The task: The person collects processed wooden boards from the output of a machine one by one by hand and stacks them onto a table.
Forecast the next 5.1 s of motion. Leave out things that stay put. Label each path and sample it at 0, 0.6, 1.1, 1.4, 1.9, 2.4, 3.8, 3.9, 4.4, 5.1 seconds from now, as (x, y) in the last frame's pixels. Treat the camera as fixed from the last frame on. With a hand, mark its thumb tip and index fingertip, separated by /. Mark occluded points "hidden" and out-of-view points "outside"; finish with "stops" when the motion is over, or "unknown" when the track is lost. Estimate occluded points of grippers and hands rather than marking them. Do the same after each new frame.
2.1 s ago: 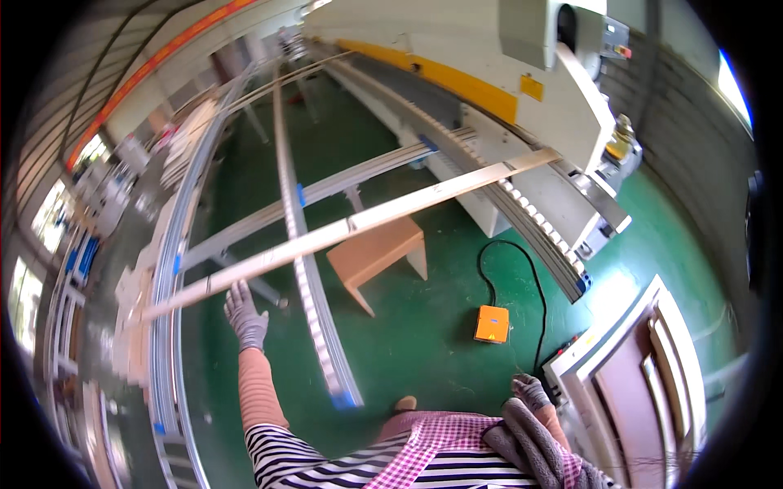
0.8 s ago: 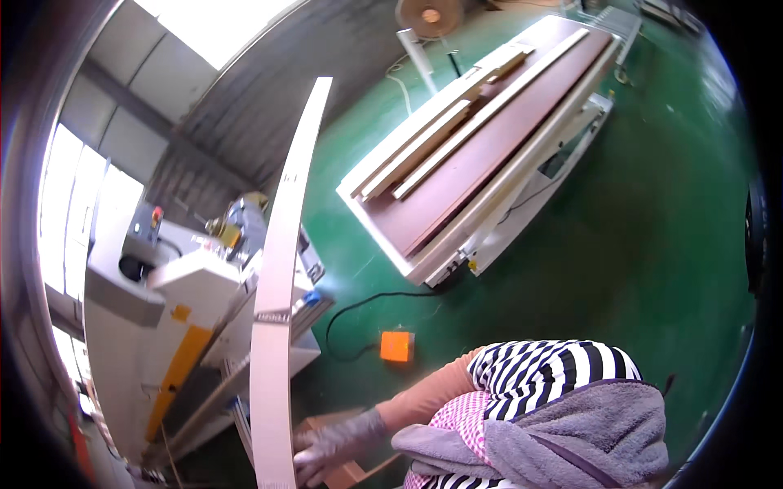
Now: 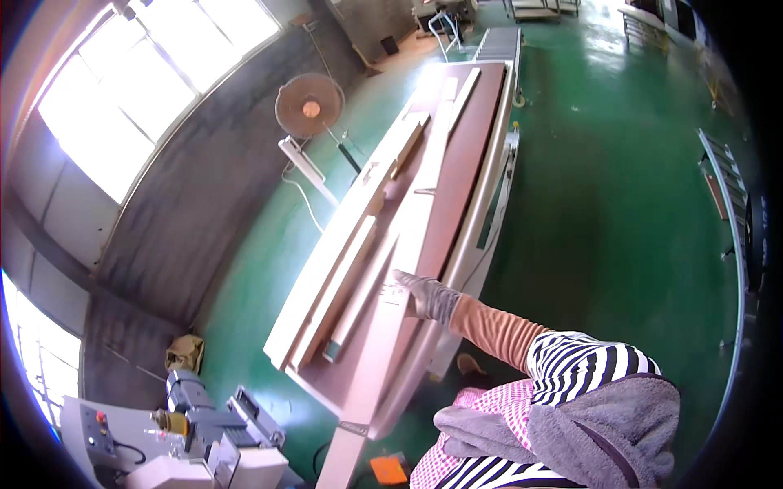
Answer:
long pale wooden strip with black triangular marks: (396, 290) (415, 202) (418, 197) (410, 213) (403, 243) (411, 226) (382, 253) stops
left hand: outside (346, 381)/(326, 369) (364, 332)/(347, 322) (373, 324)/(349, 315) (379, 304)/(361, 299) (384, 278)/(370, 274) (369, 362)/(355, 361) (364, 386)/(350, 385) unknown
right hand: (394, 271)/(387, 281) (417, 200)/(417, 203) (426, 198)/(428, 198) (430, 205)/(408, 203) (440, 193)/(421, 192) (440, 166)/(437, 168) (439, 231)/(429, 220) (442, 247)/(432, 237) (393, 458)/(386, 463) (437, 445)/(436, 441)

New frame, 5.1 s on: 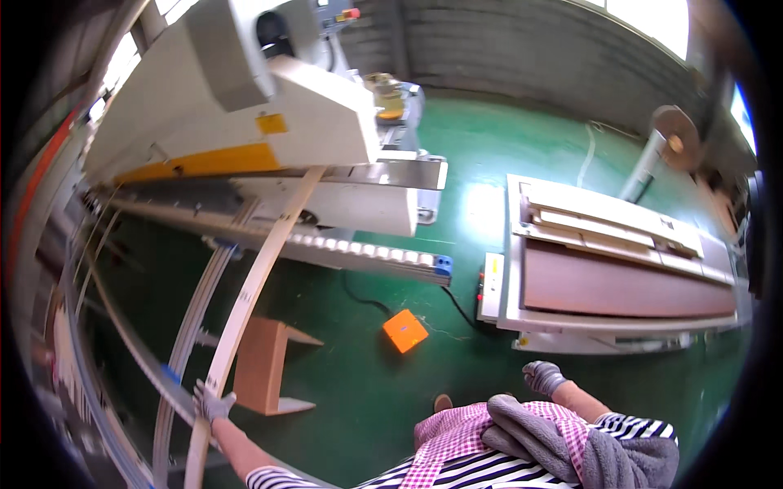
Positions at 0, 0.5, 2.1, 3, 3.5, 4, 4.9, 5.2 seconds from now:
long pale wooden strip with printed characters: (231, 340) (359, 372) (660, 277) (670, 271) (639, 264) (644, 258) (671, 254) (671, 257)
left hand: (232, 401)/(194, 383) (305, 444)/(284, 438) (586, 351)/(589, 289) (592, 280)/(596, 254) (609, 269)/(609, 248) (598, 265)/(602, 248) (588, 258)/(593, 251) (593, 256)/(590, 253)
right hand: (525, 377)/(523, 374) (423, 410)/(416, 390) (667, 275)/(655, 274) (663, 279)/(658, 280) (670, 280)/(667, 281) (659, 284)/(665, 282) (678, 269)/(677, 263) (678, 269)/(674, 266)

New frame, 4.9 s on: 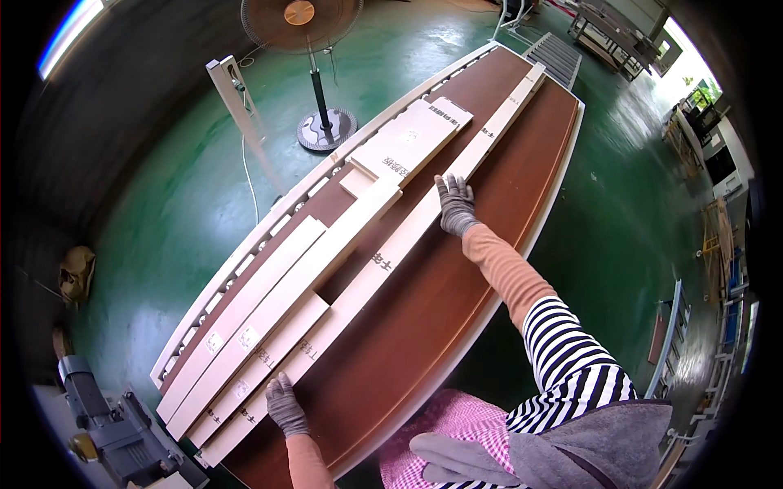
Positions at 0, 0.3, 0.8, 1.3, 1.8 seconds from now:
long pale wooden strip with printed characters: (407, 236) (411, 235) (370, 281) (341, 321) (250, 434)
left hand: (285, 387)/(281, 372) (285, 384)/(281, 378) (283, 384)/(279, 372) (302, 379)/(292, 364) outside
right hand: (448, 197)/(441, 183) (449, 186)/(439, 183) (449, 182)/(448, 182) (461, 235)/(444, 202) outside

